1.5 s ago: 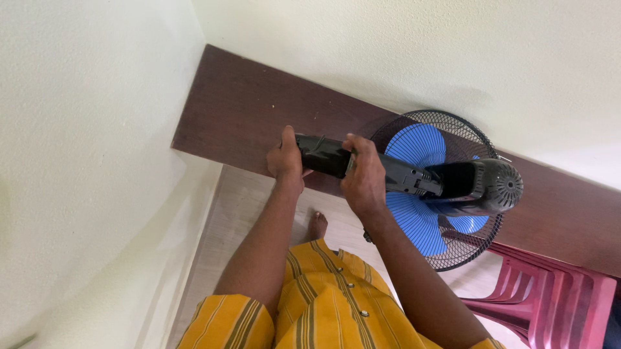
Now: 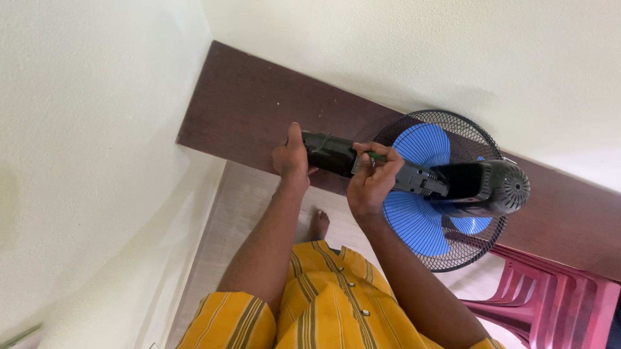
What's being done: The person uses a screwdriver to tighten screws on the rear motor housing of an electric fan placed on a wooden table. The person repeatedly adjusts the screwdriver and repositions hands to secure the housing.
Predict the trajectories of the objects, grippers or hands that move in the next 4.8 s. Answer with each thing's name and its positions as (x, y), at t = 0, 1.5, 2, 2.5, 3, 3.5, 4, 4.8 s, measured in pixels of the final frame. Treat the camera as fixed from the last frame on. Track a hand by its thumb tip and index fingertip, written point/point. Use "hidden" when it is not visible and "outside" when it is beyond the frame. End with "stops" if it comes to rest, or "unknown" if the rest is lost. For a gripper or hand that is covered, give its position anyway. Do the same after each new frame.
black electric fan with blue blades: (437, 184) (436, 185) (437, 184) (432, 185) (427, 184) (427, 192) (435, 190) (444, 190)
green and yellow screwdriver: (376, 158) hidden (384, 147) (378, 149) (374, 144) (372, 153) (415, 154) (537, 175)
left hand: (296, 126)/(306, 141) (297, 124)/(306, 140) (295, 124)/(304, 138) (284, 124)/(296, 139) (270, 136)/(294, 138) (285, 133)/(295, 135) (288, 133)/(294, 141) (313, 135)/(317, 145)
right hand: (364, 153)/(376, 151) (355, 156)/(353, 150) (374, 147)/(388, 135) (368, 150)/(381, 159) (348, 168)/(376, 155) (344, 177)/(375, 162) (398, 150)/(411, 153) (505, 165)/(523, 180)

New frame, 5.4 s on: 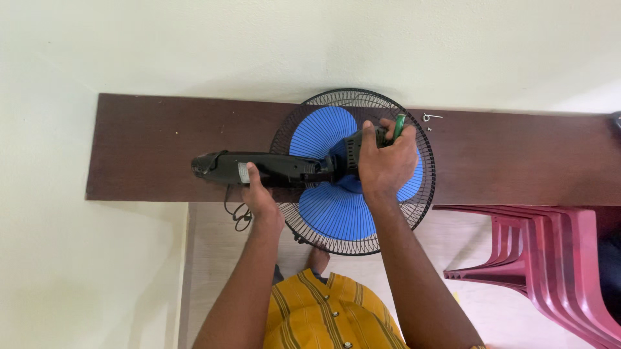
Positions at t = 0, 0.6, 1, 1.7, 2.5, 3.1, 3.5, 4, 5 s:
black electric fan with blue blades: (332, 170) (337, 176) (341, 175) stops
green and yellow screwdriver: (399, 126) (433, 146) (438, 159) (441, 159) (430, 160) (453, 192) (451, 195) (425, 154) (425, 159)
left hand: (249, 164)/(254, 173) (279, 178)/(268, 179) (283, 174)/(271, 181) (290, 168)/(282, 170) (268, 177)/(269, 177) (276, 166)/(278, 170) (277, 169)/(279, 175) (275, 173)/(270, 176) (295, 174)/(247, 168)
right hand: (368, 125)/(385, 133) (405, 147)/(424, 148) (412, 155)/(429, 159) (421, 154)/(430, 161) (425, 152)/(413, 163) (429, 185)/(446, 199) (431, 182)/(440, 199) (394, 152)/(415, 154) (394, 152)/(416, 157)

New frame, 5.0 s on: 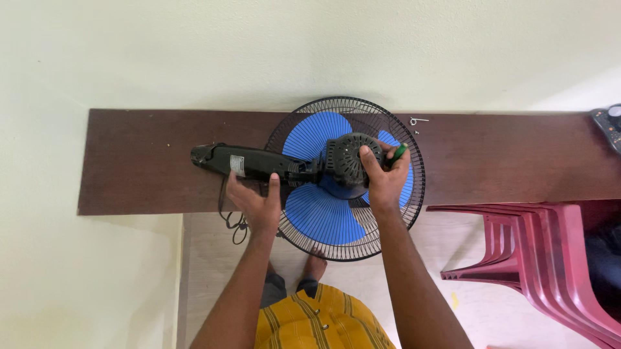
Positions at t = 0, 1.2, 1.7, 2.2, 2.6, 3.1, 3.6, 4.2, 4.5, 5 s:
green and yellow screwdriver: (398, 154) (395, 149) (415, 155) (400, 138) (330, 176) (325, 173) (308, 147) (309, 151) (305, 154) (301, 154)
left hand: (276, 175)/(231, 171) (350, 154)/(346, 126) (363, 202)/(337, 132) (307, 192)/(309, 157) (302, 194)/(305, 164) (304, 198)/(302, 159) stops
right hand: (368, 149)/(390, 154) (379, 142)/(381, 144) (421, 141)/(407, 147) (410, 125)/(394, 137) (328, 176)/(335, 163) (323, 174)/(336, 161) (305, 140)/(308, 125) (305, 142)/(308, 137) (300, 142)/(306, 147) (297, 146)/(297, 139)

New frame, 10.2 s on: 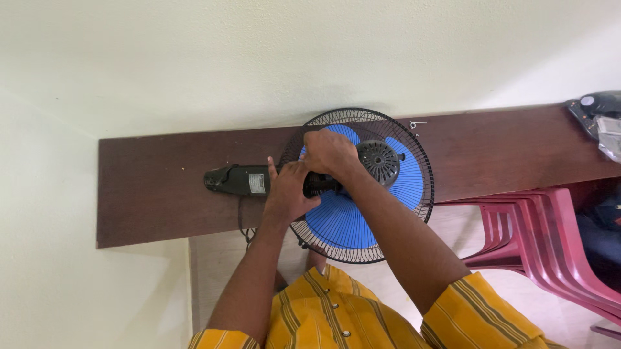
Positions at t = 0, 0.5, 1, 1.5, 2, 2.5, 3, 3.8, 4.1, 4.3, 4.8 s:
black electric fan with blue blades: (332, 183) (332, 184) (333, 185) (331, 185) (332, 185) (333, 187) (332, 187) (338, 187) (338, 188) (341, 188) (343, 190)
green and yellow screwdriver: hidden hidden hidden hidden hidden hidden hidden hidden (315, 171) (314, 170) (308, 136)
left hand: (317, 200)/(311, 161) (318, 202)/(310, 163) (318, 201)/(311, 168) (317, 201)/(312, 168) (316, 201)/(312, 169) (318, 205)/(307, 164) (311, 206)/(302, 169) (309, 203)/(304, 167) (308, 203)/(304, 169) (309, 201)/(305, 167) (289, 206)/(267, 177)
right hand: (304, 159)/(314, 151) (300, 158)/(313, 152) (300, 150)/(313, 150) (300, 153)/(312, 150) (302, 151)/(312, 149) (301, 158)/(315, 151) (302, 161)/(311, 153) (302, 162)/(318, 155) (315, 159)/(318, 151) (308, 157)/(317, 148) (298, 140)/(311, 133)

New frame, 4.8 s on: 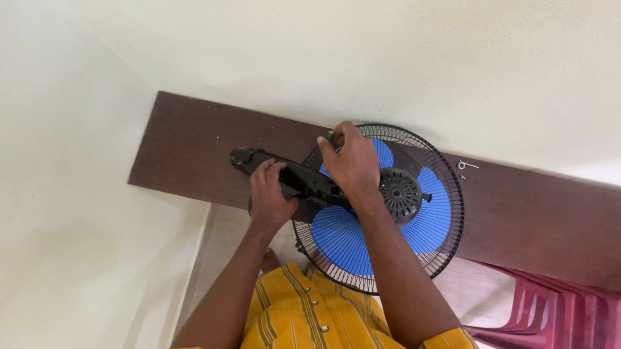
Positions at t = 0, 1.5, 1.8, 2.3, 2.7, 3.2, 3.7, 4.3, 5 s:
black electric fan with blue blades: (351, 202) (356, 193) (354, 192) (353, 195) (350, 197) (347, 195) (344, 197) (341, 191) (335, 190)
green and yellow screwdriver: (331, 139) (284, 164) (280, 161) (270, 164) (265, 165) (258, 165) (260, 168) (251, 172) (237, 181)
left hand: (294, 200)/(281, 166) (258, 163)/(264, 173) (259, 165)/(266, 172) (252, 165)/(258, 173) (244, 164)/(252, 173) (238, 163)/(247, 172) (234, 164)/(243, 172) (233, 164)/(240, 170) (229, 161)/(239, 167)
right hand: (319, 140)/(335, 137) (284, 159)/(293, 160) (281, 157)/(290, 155) (267, 161)/(278, 151) (257, 165)/(273, 149) (253, 169)/(264, 148) (261, 171)/(264, 150) (247, 174)/(254, 163) (233, 179)/(235, 175)

